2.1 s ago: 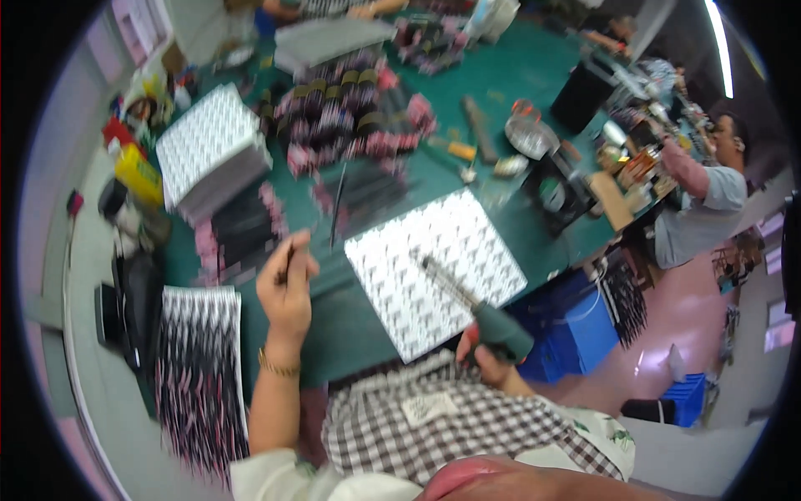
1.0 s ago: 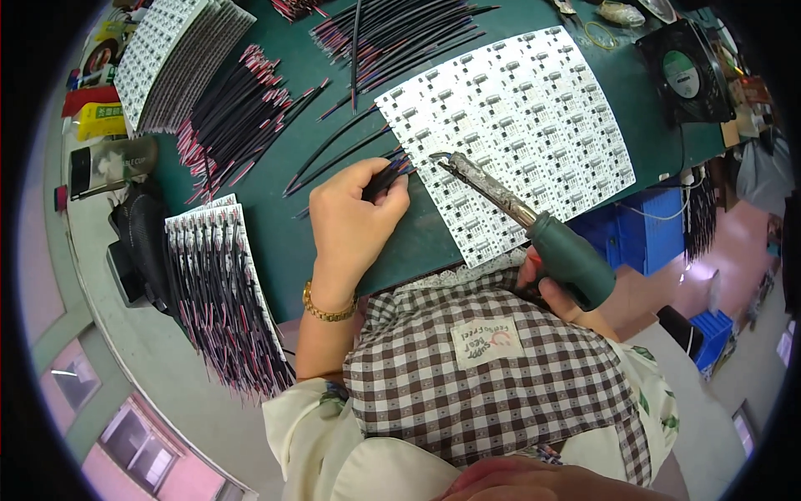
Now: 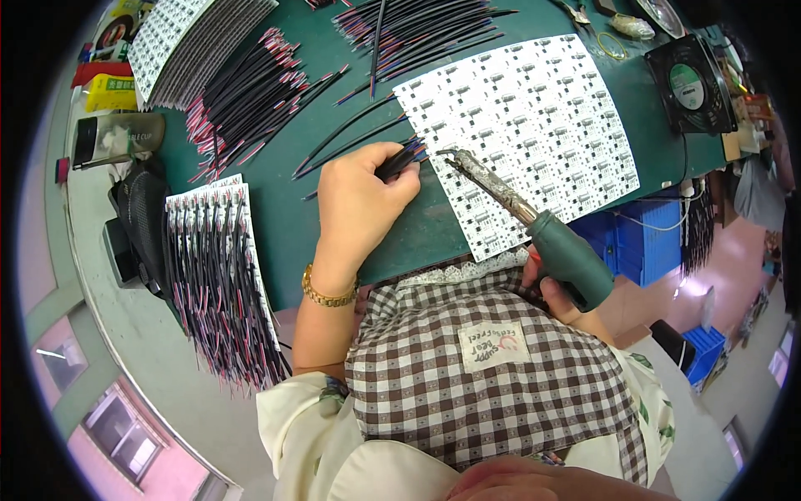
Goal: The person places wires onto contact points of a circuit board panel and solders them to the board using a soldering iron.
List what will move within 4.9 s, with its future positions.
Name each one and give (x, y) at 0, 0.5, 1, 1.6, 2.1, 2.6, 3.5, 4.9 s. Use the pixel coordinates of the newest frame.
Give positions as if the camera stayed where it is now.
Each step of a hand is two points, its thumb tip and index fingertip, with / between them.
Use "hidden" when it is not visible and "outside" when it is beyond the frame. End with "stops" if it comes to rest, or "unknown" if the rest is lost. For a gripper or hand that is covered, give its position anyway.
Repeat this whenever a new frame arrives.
green soldering gun: (551, 234) (549, 236) (548, 237) (580, 234) (543, 234) (575, 235) (598, 232) (775, 159)
bunch of black wires with blue and orange tips: (394, 163) (394, 163) (397, 165) (392, 166) (395, 157) (395, 159) (399, 158) (348, 153)
left hand: (409, 170)/(403, 161) (411, 175)/(407, 168) (411, 175)/(408, 162) (411, 177)/(404, 161) (414, 171)/(404, 168) (413, 175)/(405, 168) (416, 174)/(406, 167) (368, 145)/(365, 147)
right hand: (535, 292)/(530, 246) (536, 292)/(530, 248) (535, 287)/(528, 253) (560, 283)/(550, 238) (533, 283)/(526, 257) (550, 287)/(543, 248) (578, 280)/(568, 235) (753, 154)/(757, 144)

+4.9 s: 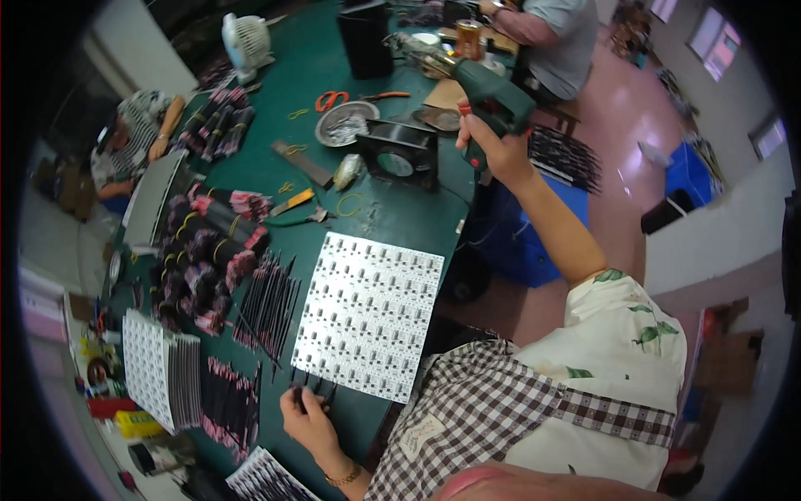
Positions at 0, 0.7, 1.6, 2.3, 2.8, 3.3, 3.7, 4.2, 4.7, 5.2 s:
green soldering gun: (478, 85) (475, 171) (505, 155) (473, 322) (451, 351) (447, 354) (456, 351) (446, 356) (462, 334) (455, 345)
bunch of black wires with blue and orange tips: (300, 401) (279, 418) (279, 418) (351, 411) (367, 394) stops
left hand: (305, 390)/(306, 390) (282, 405)/(275, 405) (278, 406)/(277, 407) (350, 409)/(340, 396) (359, 400)/(351, 383) stops
right hand: (465, 121)/(460, 107) (501, 167)/(488, 156) (497, 183)/(490, 180) (467, 350)/(461, 343) (461, 379)/(445, 366) (461, 382)/(443, 374) (464, 379)/(444, 362) (462, 382)/(442, 371) (461, 370)/(453, 362) (466, 375)/(452, 365)

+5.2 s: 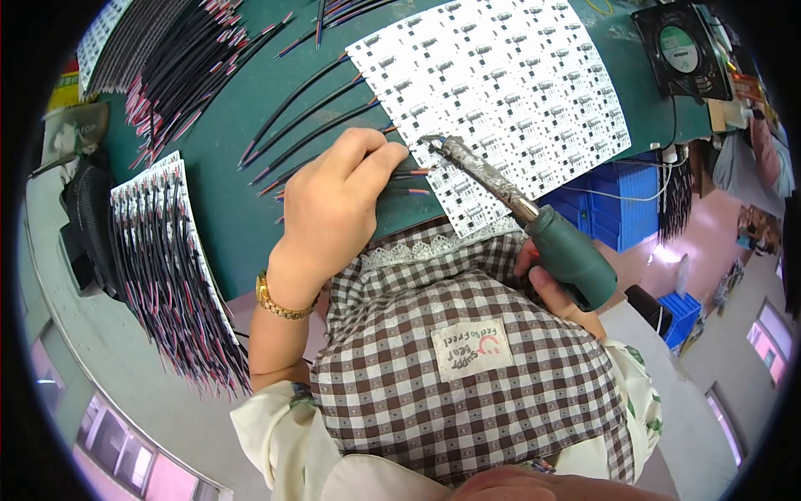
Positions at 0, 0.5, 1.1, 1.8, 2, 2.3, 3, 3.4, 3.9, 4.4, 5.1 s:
green soldering gun: (552, 233) (540, 239) (581, 189) (583, 196) (555, 242) (532, 240) (561, 249) (537, 247) (542, 250) (561, 238) (562, 262)
bunch of black wires with blue and orange tips: (396, 179) (396, 199) (402, 197) (372, 185) (378, 185) (379, 185) (382, 185) (373, 183) (377, 184) (370, 189) (382, 182)
left hand: (376, 173)/(394, 154) (363, 188)/(401, 157) (382, 186)/(407, 159) (373, 173)/(386, 157) (382, 170)/(388, 160) (385, 169)/(387, 162) (385, 168)/(387, 163) (373, 181)/(384, 162) (374, 180)/(386, 163) (372, 177)/(379, 148) (374, 183)/(389, 157)
right hand: (526, 274)/(525, 248) (520, 280)/(519, 253) (554, 237)/(535, 194) (548, 246)/(532, 201) (532, 276)/(525, 250) (512, 280)/(512, 252) (527, 284)/(529, 255) (519, 283)/(520, 263) (519, 281)/(520, 259) (536, 272)/(534, 246) (537, 297)/(537, 272)

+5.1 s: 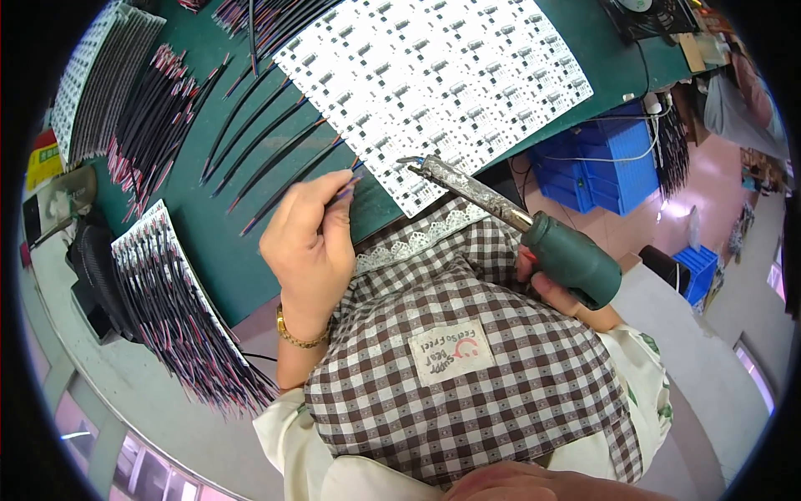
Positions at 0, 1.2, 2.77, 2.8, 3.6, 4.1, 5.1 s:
green soldering gun: (548, 238) (543, 240) (556, 240) (557, 240) (565, 259) (551, 262) (564, 265)
bunch of black wires with blue and orange tips: (339, 194) (368, 210) (384, 228) (384, 227) (368, 231) (376, 231) (375, 231)
left hand: (334, 196)/(339, 170) (357, 212)/(365, 189) (353, 221)/(377, 189) (354, 221)/(377, 188) (372, 225)/(374, 216) stops
right hand: (529, 279)/(523, 253) (521, 282)/(522, 250) (531, 278)/(529, 254) (532, 278)/(530, 253) (542, 290)/(538, 256) (534, 295)/(531, 267) (543, 295)/(538, 270)

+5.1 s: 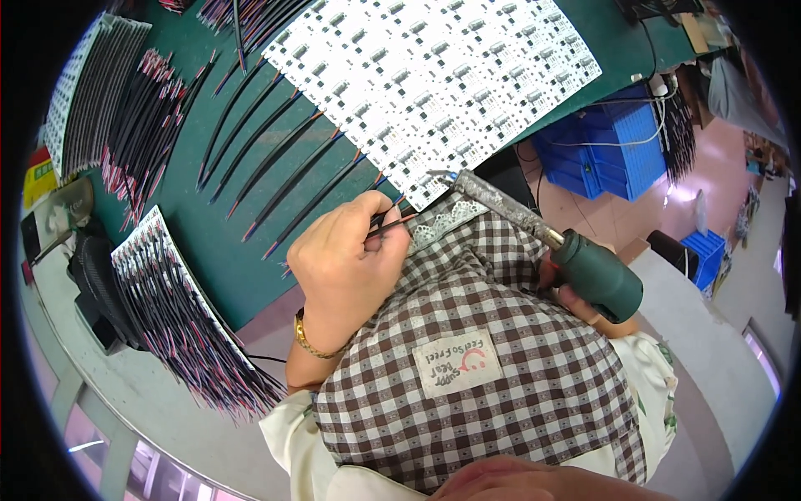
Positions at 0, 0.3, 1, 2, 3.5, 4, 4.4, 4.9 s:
green soldering gun: (577, 256) (559, 264) (591, 251) (647, 95) (633, 95) (617, 101) (594, 79) (567, 105)
bunch of black wires with blue and orange tips: (378, 225) (371, 229) (373, 235) outside hidden hidden hidden hidden
bunch of black wires with red and white tips: hidden hidden hidden hidden (66, 139) (274, 105) (310, 111) (309, 117)
left hand: (377, 217)/(380, 208) (386, 223)/(384, 212) (386, 222)/(385, 216) outside unknown
right hand: (556, 288)/(550, 261) (544, 300)/(542, 265) (563, 296)/(548, 251) (629, 161)/(587, 92) (628, 162)/(579, 96) (618, 189)/(560, 114) (602, 175)/(539, 109) (564, 189)/(526, 126)

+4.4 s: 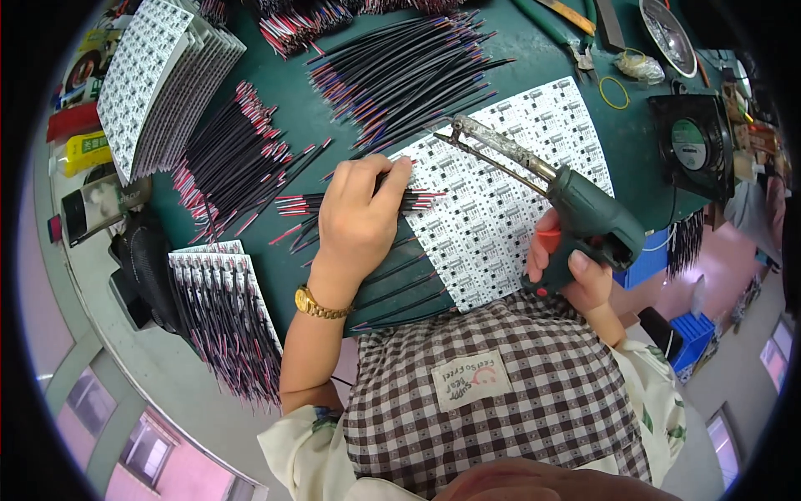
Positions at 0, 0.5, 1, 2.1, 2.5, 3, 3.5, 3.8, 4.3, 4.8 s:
green soldering gun: (572, 195) (556, 215) (553, 203) (570, 199) (543, 220) (524, 220) (532, 222) (527, 221) (531, 225) (565, 223)
bunch of black wires with red and white tips: (388, 200) (389, 204) (366, 173) (378, 164) stops
left hand: (392, 184)/(407, 162) (381, 188)/(397, 161) (387, 175)/(374, 172) (394, 171)/(377, 162) (395, 169)/(380, 162) (395, 173)/(383, 166) (394, 172)/(382, 166) (395, 171)/(379, 168) (400, 175)/(384, 179) (398, 177)/(378, 179)
right hand: (574, 257)/(537, 219) (551, 272)/(528, 230) (545, 264)/(524, 225) (561, 266)/(536, 224) (552, 284)/(527, 251) (530, 288)/(511, 250) (527, 287)/(514, 265) (533, 290)/(510, 254) (529, 290)/(514, 263) (574, 284)/(537, 247)

